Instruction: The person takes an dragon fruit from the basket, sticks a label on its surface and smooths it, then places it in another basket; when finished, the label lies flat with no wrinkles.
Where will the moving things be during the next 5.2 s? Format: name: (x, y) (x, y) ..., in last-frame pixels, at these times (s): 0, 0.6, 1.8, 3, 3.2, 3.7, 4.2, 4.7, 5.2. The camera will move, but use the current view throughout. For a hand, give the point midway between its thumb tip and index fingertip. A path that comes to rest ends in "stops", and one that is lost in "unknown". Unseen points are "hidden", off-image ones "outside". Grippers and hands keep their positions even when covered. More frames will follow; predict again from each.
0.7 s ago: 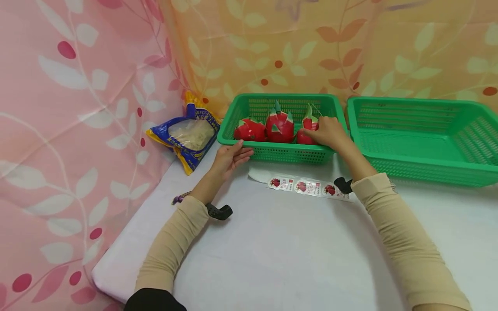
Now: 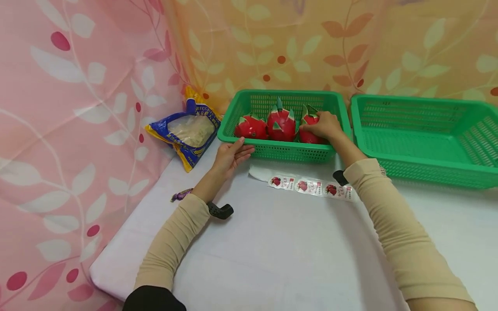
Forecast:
red dragon fruit with green tips: (311, 130) (311, 129) (318, 117) (321, 202) (317, 226) stops
left hand: (244, 140) (244, 140) (245, 140) (245, 139) (245, 139) (245, 139) (261, 156) (272, 174) (275, 173)
right hand: (310, 120) (306, 120) (312, 106) (309, 200) (305, 224) (303, 224) (305, 183) (297, 180) (302, 184)

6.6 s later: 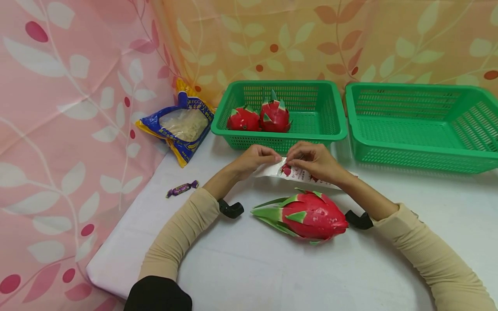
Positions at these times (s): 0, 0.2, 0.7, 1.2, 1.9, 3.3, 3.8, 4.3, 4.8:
white printed fruit label: (291, 171) (293, 169) (300, 156) (301, 161) (302, 160) (329, 217) (328, 216) (326, 215) (324, 219)
white printed fruit label: (317, 179) (316, 178) (307, 181) stops
left hand: (280, 160) (278, 160) (269, 165) (293, 148) (291, 152) (308, 220) (319, 219) (313, 218) (305, 215)
right hand: (287, 163) (290, 161) (301, 144) (299, 148) (317, 156) (333, 205) (330, 213) (337, 206) (334, 209)

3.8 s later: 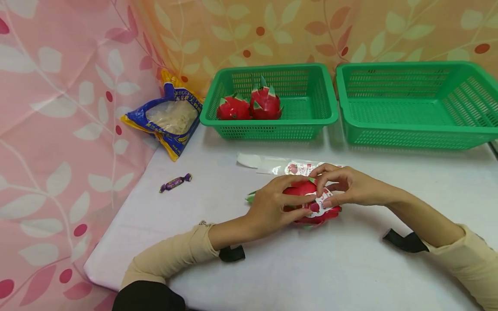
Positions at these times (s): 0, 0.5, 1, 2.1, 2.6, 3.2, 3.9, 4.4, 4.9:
red dragon fruit with green tips: (308, 200) (307, 201) (306, 202) (300, 202) (327, 168) (426, 97) (455, 113) (451, 115) (449, 115)
white printed fruit label: (321, 203) (319, 202) (317, 205) (316, 202) (347, 168) (445, 95) (458, 107) (459, 109) (455, 112)
left hand: (312, 206) (307, 205) (299, 203) (246, 123) (245, 124) stops
right hand: (323, 199) (331, 192) (327, 195) (302, 196) (333, 158) (440, 87) (464, 109) (467, 114) (470, 93)

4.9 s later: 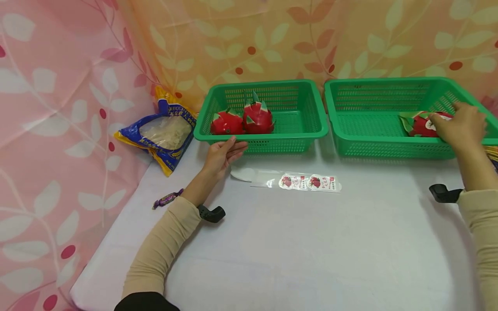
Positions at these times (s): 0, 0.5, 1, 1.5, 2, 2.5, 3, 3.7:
red dragon fruit with teal tips: (258, 117) (258, 117) (258, 117) (258, 117) (255, 118) (255, 117) (257, 116) (279, 93)
left hand: (237, 138) (233, 138) (226, 137) stops
right hand: (447, 105) (369, 102) (301, 102) (271, 106) (254, 104) (251, 108) (254, 107) (282, 81)

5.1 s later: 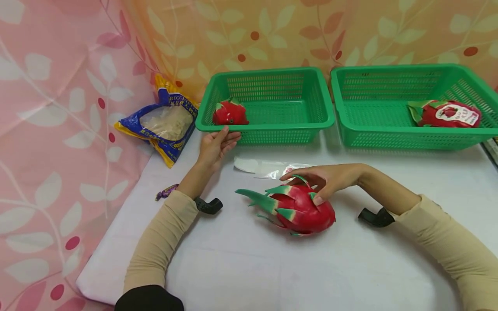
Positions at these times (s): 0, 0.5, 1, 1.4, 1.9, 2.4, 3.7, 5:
label backing strip: (283, 169) (283, 169) (283, 169) (283, 169) (289, 171) (291, 169) (294, 162) (290, 166)
white printed fruit label: (294, 169) (294, 169) (294, 169) (294, 169) (296, 173) (298, 171) (305, 161) (308, 161)
left hand: (229, 128) (229, 128) (228, 129) (253, 141) (281, 163) (282, 162) (281, 154) (298, 151)
right hand: (297, 192) (301, 186) (298, 189) (308, 167) (305, 170) (306, 172) (303, 153) (304, 149)

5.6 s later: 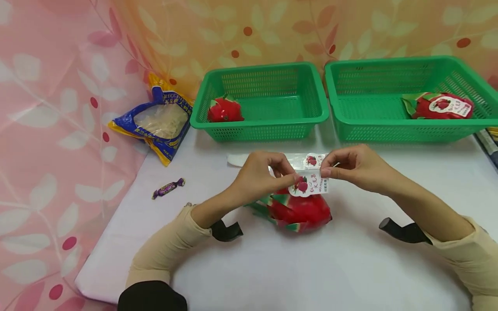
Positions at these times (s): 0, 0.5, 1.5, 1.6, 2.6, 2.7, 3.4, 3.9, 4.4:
white printed fruit label: (308, 184) (318, 210) (319, 208) (317, 208) (312, 208) (312, 209) (313, 208) (307, 210) (312, 208)
left hand: (298, 180) (302, 206) (318, 208) (316, 209) (302, 203) (302, 203) (246, 136) (235, 126) (235, 126)
right hand: (323, 176) (329, 201) (325, 208) (323, 211) (331, 212) (329, 211) (300, 199) (291, 206) (295, 205)

